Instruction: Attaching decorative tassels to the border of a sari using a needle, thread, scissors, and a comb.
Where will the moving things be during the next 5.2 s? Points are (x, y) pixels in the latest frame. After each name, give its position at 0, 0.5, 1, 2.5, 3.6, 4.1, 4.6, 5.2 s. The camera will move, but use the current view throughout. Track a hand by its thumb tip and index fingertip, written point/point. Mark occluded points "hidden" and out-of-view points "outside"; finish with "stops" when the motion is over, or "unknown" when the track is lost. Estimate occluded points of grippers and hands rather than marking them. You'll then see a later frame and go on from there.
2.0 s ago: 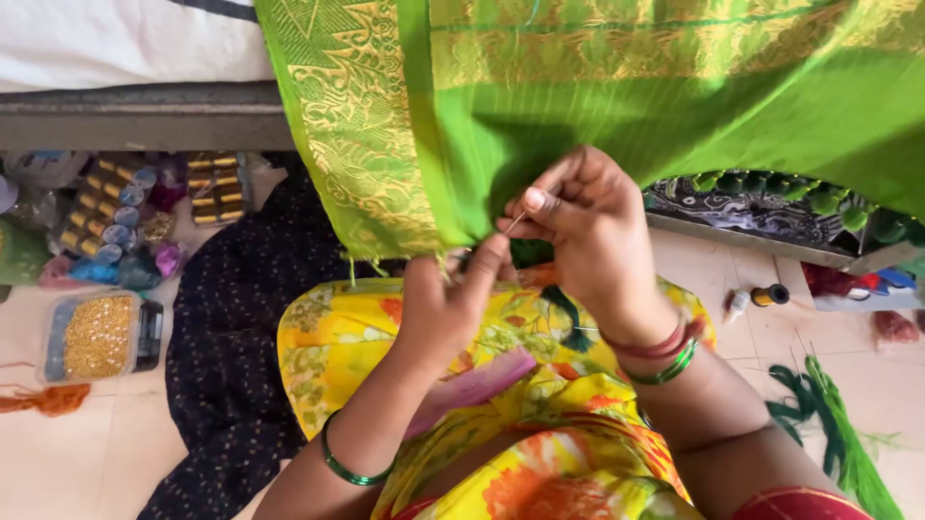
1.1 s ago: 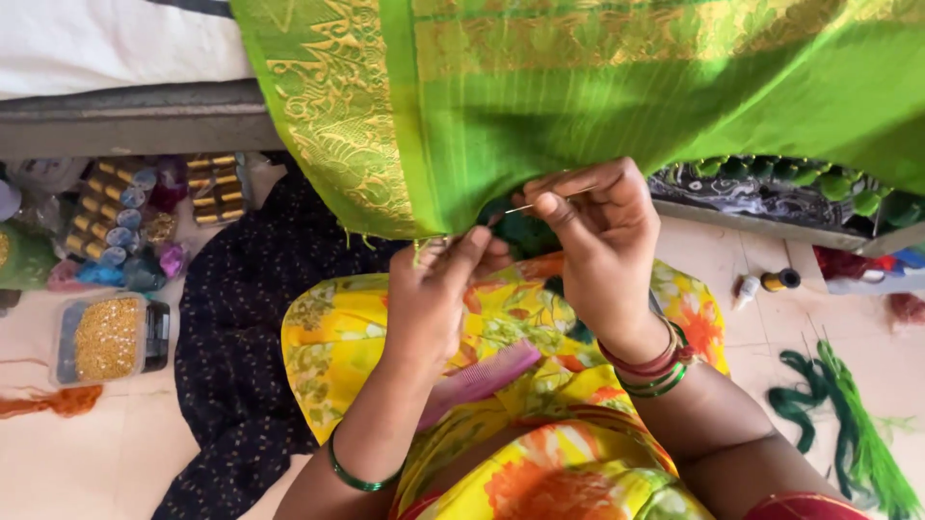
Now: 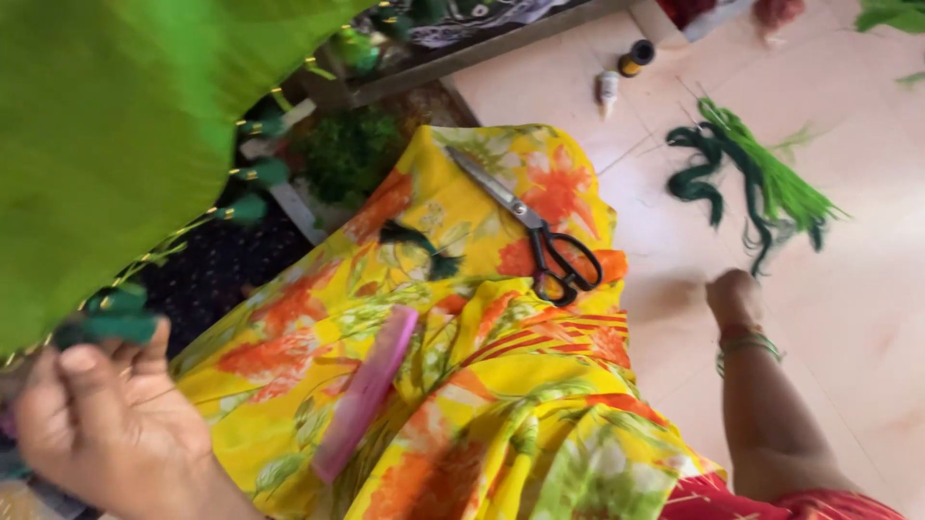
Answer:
green sari with gold border: (130, 130) (16, 185) (16, 185) (101, 114) (116, 118) (69, 146) (50, 127) (86, 95)
dark green thread tassel: (108, 329) outside outside hidden hidden hidden hidden hidden
dark green thread tassel: (419, 246) (419, 246) (395, 281) (383, 257) (392, 264) (288, 302) (275, 288) (262, 273)
left hand: (85, 360)/(85, 340) (259, 322)/(258, 290) (350, 301)/(347, 284) (90, 320)/(72, 297) (139, 313)/(158, 296) (153, 381)/(198, 376) (82, 384)/(61, 377) (130, 353)/(151, 334)
right hand: (693, 281)/(710, 284) (471, 258)/(444, 234) (391, 269)/(371, 267) (326, 268)/(316, 257) (333, 282)/(322, 269) (104, 356)/(92, 388) (177, 345)/(180, 342) (238, 270)/(242, 268)

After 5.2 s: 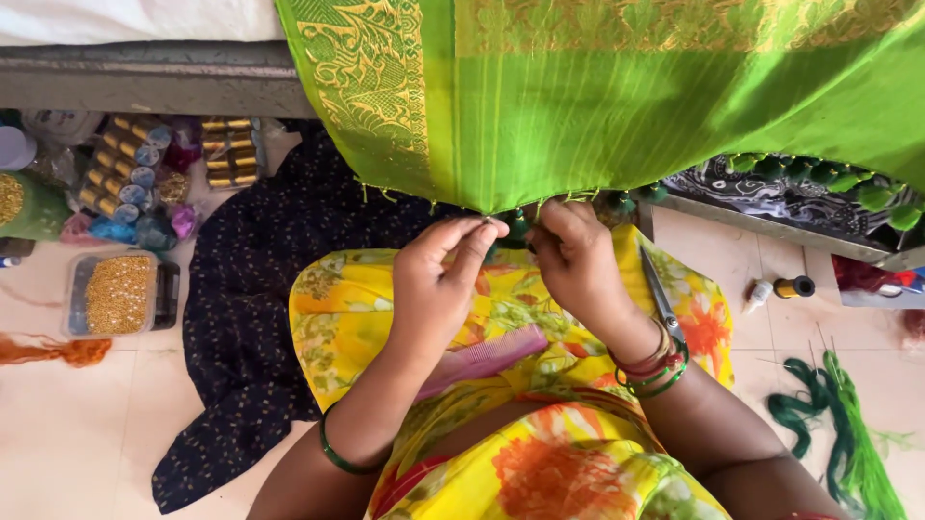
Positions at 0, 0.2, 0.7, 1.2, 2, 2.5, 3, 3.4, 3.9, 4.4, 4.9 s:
green sari with gold border: (571, 90) (573, 94) (578, 94) (585, 96) (596, 92) (613, 96) (612, 102) (603, 104) (606, 95) (621, 94) (617, 97)
dark green thread tassel: (494, 246) (492, 258) (488, 262) (483, 266) (511, 269) (534, 272) (536, 275) (536, 278) (542, 276) (549, 278) (549, 264)
thin metal needle: hidden hidden hidden hidden hidden (546, 234) hidden hidden hidden hidden (596, 250)
left hand: (492, 231)/(499, 230) (493, 236)/(496, 231) (500, 245)/(497, 239) (512, 264)/(507, 265) (512, 262)/(504, 264) (519, 263)/(509, 271) (532, 283)/(524, 289) (534, 287)/(523, 295) (543, 286)/(531, 295) (549, 288)/(537, 297) (528, 280)/(505, 297)
right hand: (537, 233)/(547, 234) (535, 239)/(534, 226) (525, 236)/(521, 227) (523, 267)/(514, 247) (538, 237)/(544, 239) (568, 197)/(581, 199) (604, 242)/(625, 251) (609, 299)/(641, 292) (625, 286)/(622, 308) (670, 255)/(691, 247) (654, 236)/(666, 225)

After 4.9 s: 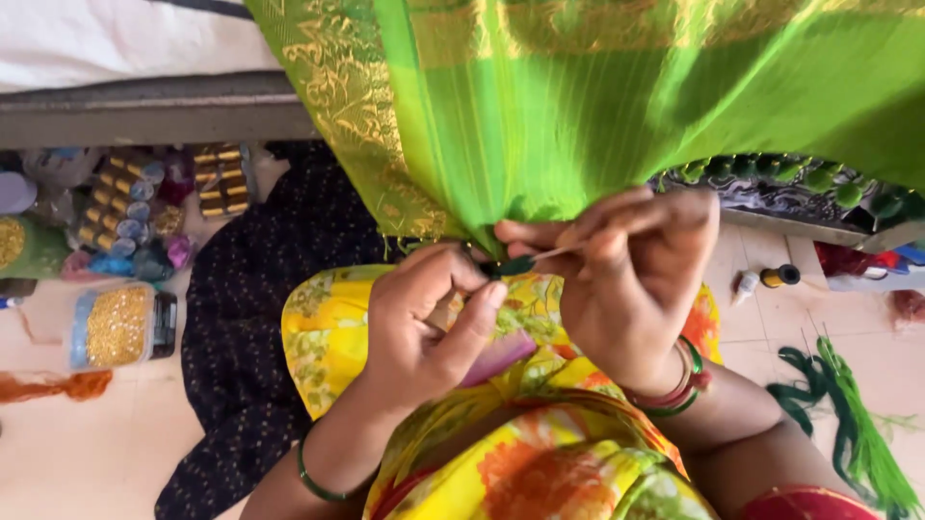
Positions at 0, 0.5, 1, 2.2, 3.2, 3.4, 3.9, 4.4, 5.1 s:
green sari with gold border: (564, 101) (564, 104) (546, 106) (530, 107) (543, 98) (520, 148) (540, 116) (558, 104) (560, 91)
pink comb: (488, 361) (488, 361) (488, 361) (488, 361) (488, 361) (488, 361) (447, 364) (576, 248) (566, 255)
dark green thread tassel: (513, 267) (525, 267) (492, 289) (471, 257) (480, 261) (464, 248) (456, 256) (471, 250) (460, 242)
thin metal needle: (556, 251) (581, 223) hidden hidden hidden hidden hidden hidden hidden
left hand: (495, 285)/(474, 303) (485, 294)/(456, 314) (476, 270)/(466, 273) (465, 259)/(464, 268) (483, 226)/(496, 227) (474, 225)/(483, 216) (466, 222)/(478, 228) stops
right hand: (609, 234)/(623, 222) (622, 194)/(622, 189) (543, 405)/(551, 405) (776, 343)/(784, 366) (495, 260)/(485, 269) (472, 327)/(467, 324) (469, 376)/(443, 364) (545, 259)/(532, 249) (549, 267)/(527, 246)

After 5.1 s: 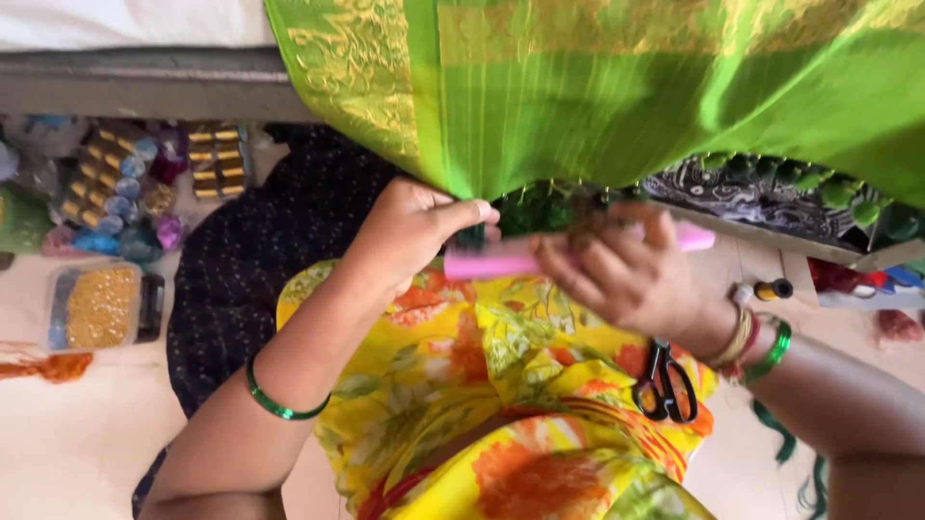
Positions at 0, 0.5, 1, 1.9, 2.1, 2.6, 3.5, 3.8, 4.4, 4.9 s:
green sari with gold border: (578, 87) (574, 103) (547, 95) (573, 83) (584, 83) (598, 83) (600, 101) stops
pink comb: (578, 253) (645, 272) (529, 356) (439, 378) stops
dark green thread tassel: (468, 235) (491, 269) (475, 249) (490, 253) (494, 240) (484, 263) (469, 259) (472, 258) stops
left hand: (482, 213)/(490, 218) (490, 243)/(505, 234) (470, 228)/(484, 227) (497, 217)/(511, 221) (502, 238)/(504, 234) (486, 239)/(489, 230) (466, 239)/(468, 228) (469, 236)/(469, 226) stops
right hand: (558, 265)/(539, 242) (615, 250)/(638, 252) (532, 355)/(511, 344) (491, 258)/(479, 272) (527, 214)/(504, 217) (488, 245)/(469, 261) outside unknown

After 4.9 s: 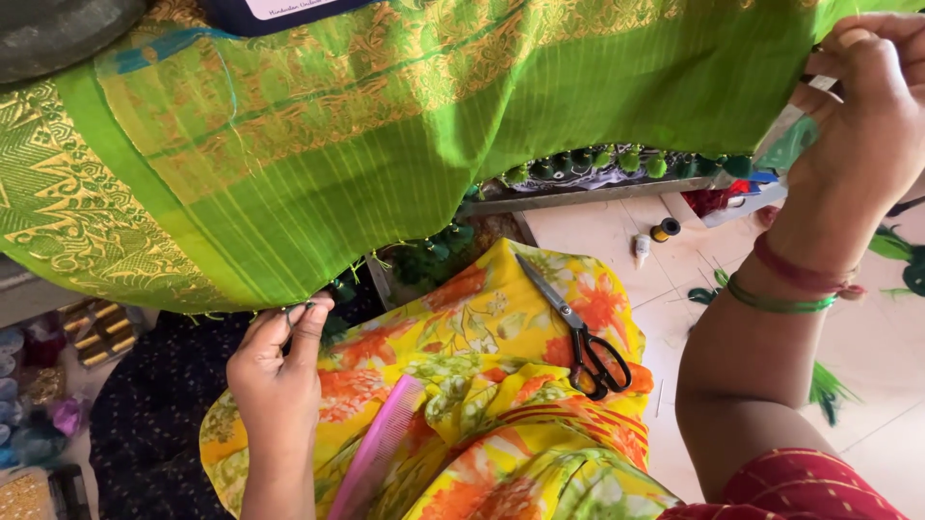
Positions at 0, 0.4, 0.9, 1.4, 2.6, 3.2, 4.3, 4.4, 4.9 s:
green sari with gold border: (383, 137) (357, 125) (350, 142) (361, 150) (347, 154) (354, 142) (336, 143) stops
dark green thread tassel: (332, 326) (332, 327) (330, 307) (338, 306) (328, 346) (277, 347) (271, 346) (266, 354) (270, 356)
fine gold thread: (853, 20) hidden hidden hidden (330, 306) (267, 312) (308, 337) (302, 335) (268, 328)
left hand: (320, 307)/(318, 296) (320, 307)/(321, 296) (300, 292)/(313, 285) (314, 288)/(331, 281) (327, 321)/(341, 316) (288, 324)/(284, 307) (297, 329)/(289, 314) (290, 334)/(277, 323) (291, 336)/(276, 333)
right hand: (851, 53)/(848, 45) (605, 137)/(601, 143) (407, 353)/(395, 349) (518, 264)/(510, 270) (343, 279)/(328, 288) (244, 311)/(222, 315) (342, 344)/(321, 351) (323, 342)/(286, 346) (242, 332)/(211, 330)

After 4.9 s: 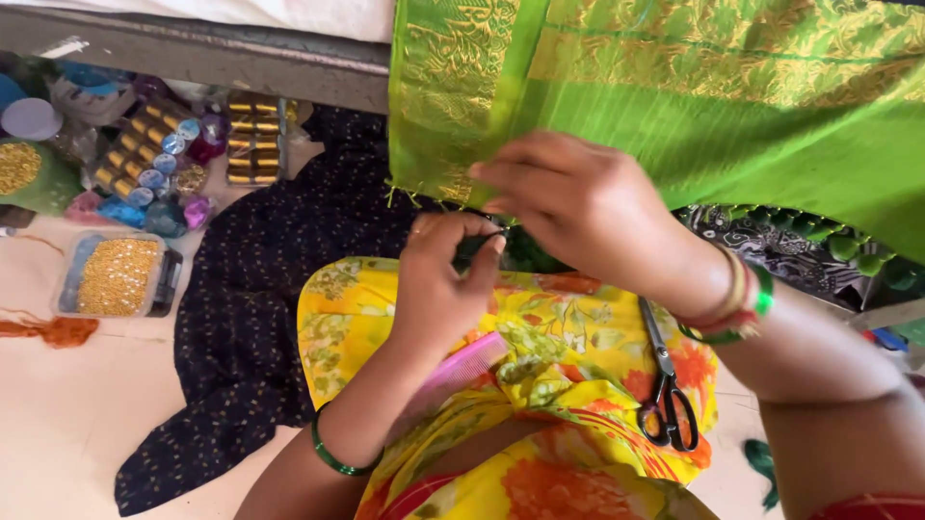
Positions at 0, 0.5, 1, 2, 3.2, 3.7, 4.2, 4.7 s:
green sari with gold border: (658, 108) (655, 118) (648, 107) (620, 109) (639, 107) (626, 111) stops
dark green thread tassel: (471, 250) (486, 252) (495, 252) (515, 252) (520, 240) (514, 240) stops
left hand: (495, 244)/(490, 234) (506, 253)/(509, 238) (485, 244)/(488, 229) (490, 219)/(489, 224) (518, 251)/(507, 251) (522, 260)/(520, 249) (499, 256)/(496, 252) (505, 258)/(501, 254)
right hand: (506, 216)/(492, 199) (562, 281)/(543, 249) (495, 217)/(493, 211) (525, 230)/(524, 234) (525, 232)/(528, 223) (542, 255)/(537, 243) (524, 244)/(517, 226) (532, 248)/(527, 229)

